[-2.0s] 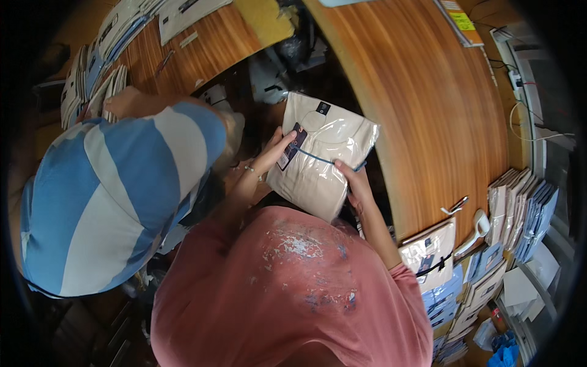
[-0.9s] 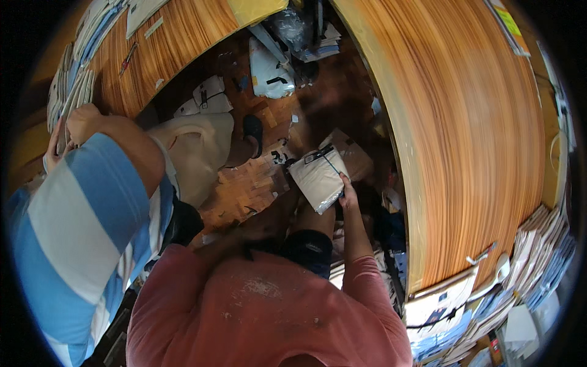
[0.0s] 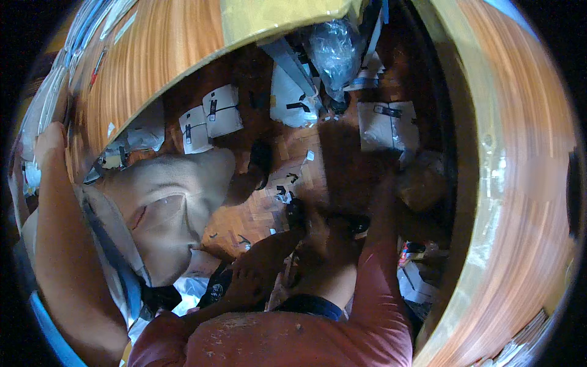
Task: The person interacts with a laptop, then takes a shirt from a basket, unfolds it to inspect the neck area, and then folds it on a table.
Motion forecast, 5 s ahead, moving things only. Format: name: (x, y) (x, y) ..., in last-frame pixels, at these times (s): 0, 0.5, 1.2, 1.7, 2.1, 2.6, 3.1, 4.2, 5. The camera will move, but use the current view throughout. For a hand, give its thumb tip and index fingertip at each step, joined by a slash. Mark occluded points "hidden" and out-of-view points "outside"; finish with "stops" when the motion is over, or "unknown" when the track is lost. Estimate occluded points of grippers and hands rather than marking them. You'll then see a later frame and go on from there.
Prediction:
left hand: (265, 294)/(260, 275) (272, 274)/(267, 261) (467, 82)/(454, 45) (460, 68)/(441, 29) (445, 68)/(429, 32) (470, 116)/(465, 75) unknown
right hand: (388, 164)/(386, 160) (297, 255)/(294, 241) (509, 288)/(517, 284) (501, 277)/(513, 273) (498, 277)/(509, 270) (498, 291)/(510, 283) (497, 298)/(508, 290) (496, 299)/(506, 294) (489, 307)/(501, 301)

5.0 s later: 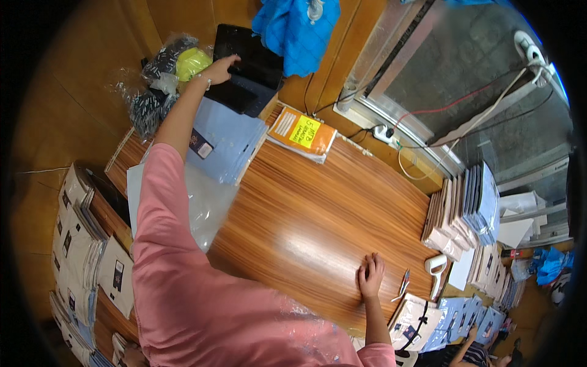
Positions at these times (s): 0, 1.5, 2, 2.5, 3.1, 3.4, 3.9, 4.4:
left hand: (226, 77)/(241, 57) (264, 42)/(256, 37) (314, 94)/(304, 74) (293, 75)/(281, 51) (329, 122)/(322, 96) (317, 256)/(319, 253) (281, 326)/(284, 321) (324, 361)/(329, 362)

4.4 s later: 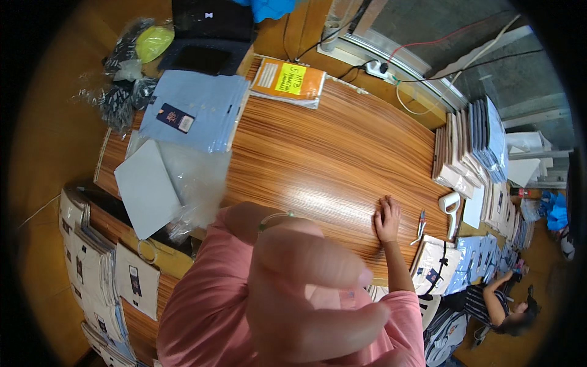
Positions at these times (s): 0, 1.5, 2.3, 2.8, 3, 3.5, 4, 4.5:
left hand: (374, 366)/(379, 366) (313, 146)/(308, 127) (313, 146)/(308, 130) unknown

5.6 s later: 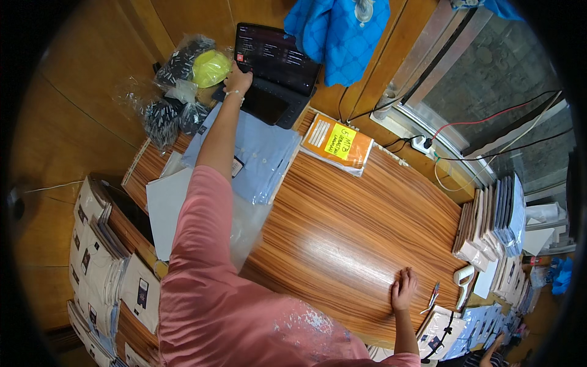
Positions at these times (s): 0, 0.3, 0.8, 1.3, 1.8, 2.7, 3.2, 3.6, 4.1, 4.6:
left hand: (251, 71)/(232, 60) (249, 72)/(235, 57) (250, 74)/(239, 56) (253, 68)/(243, 49) (306, 116)/(304, 90) (361, 256)/(373, 242) (299, 93)/(284, 72) (241, 42)/(241, 23) (240, 32)/(248, 20) (240, 38)/(248, 22)

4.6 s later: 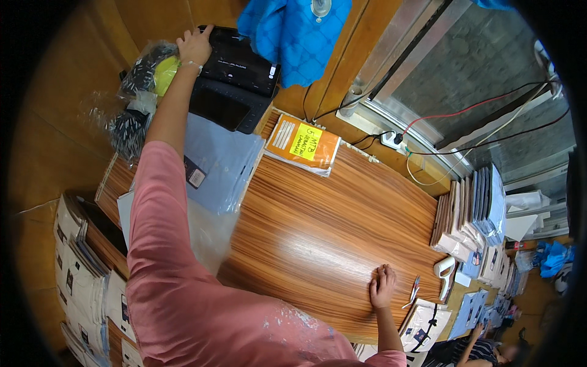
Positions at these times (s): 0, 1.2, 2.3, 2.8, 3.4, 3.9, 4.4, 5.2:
loose cream T-shirt: hidden hidden (375, 357) (375, 357) (375, 357) (375, 357) (365, 358) (383, 366)
left hand: (203, 42)/(211, 25) (214, 41)/(212, 24) (333, 264)/(343, 249) (350, 266)/(356, 253) (426, 291)/(435, 282) outside (376, 362)/(377, 363) outside
right hand: (375, 281)/(380, 269) (372, 281)/(378, 270) (376, 287)/(384, 278) (411, 325)/(421, 320) outside outside (372, 362)/(371, 363) (368, 366)/(368, 366)

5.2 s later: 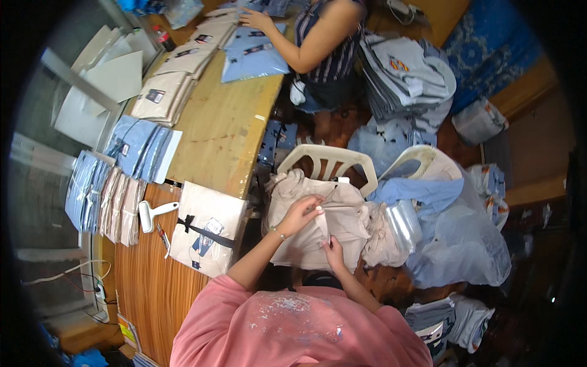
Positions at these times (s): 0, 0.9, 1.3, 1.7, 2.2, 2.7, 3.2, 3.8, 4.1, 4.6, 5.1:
loose cream T-shirt: (319, 225) (316, 236) (315, 242) (304, 241) (303, 243) (304, 244) (305, 239) (310, 236) (306, 237) (322, 237) (433, 127)
left hand: (320, 211)/(316, 208) (303, 229)/(304, 223) (294, 244)/(294, 240) (281, 235)/(279, 230) (285, 244)/(284, 241) (288, 252)/(286, 248) (287, 252)/(286, 248) (293, 251)/(292, 249) (312, 278)/(316, 275) (288, 244)/(289, 231) (220, 103)/(203, 91)
right hand: (323, 239)/(326, 234) (323, 233)/(324, 229) (318, 237)/(319, 231) (313, 228)/(313, 221) (314, 238)/(317, 233) (315, 245)/(316, 240) (316, 245)/(317, 240) (321, 250)/(321, 245) (312, 208)/(302, 200) (368, 227)/(364, 220) (539, 191)/(542, 187)

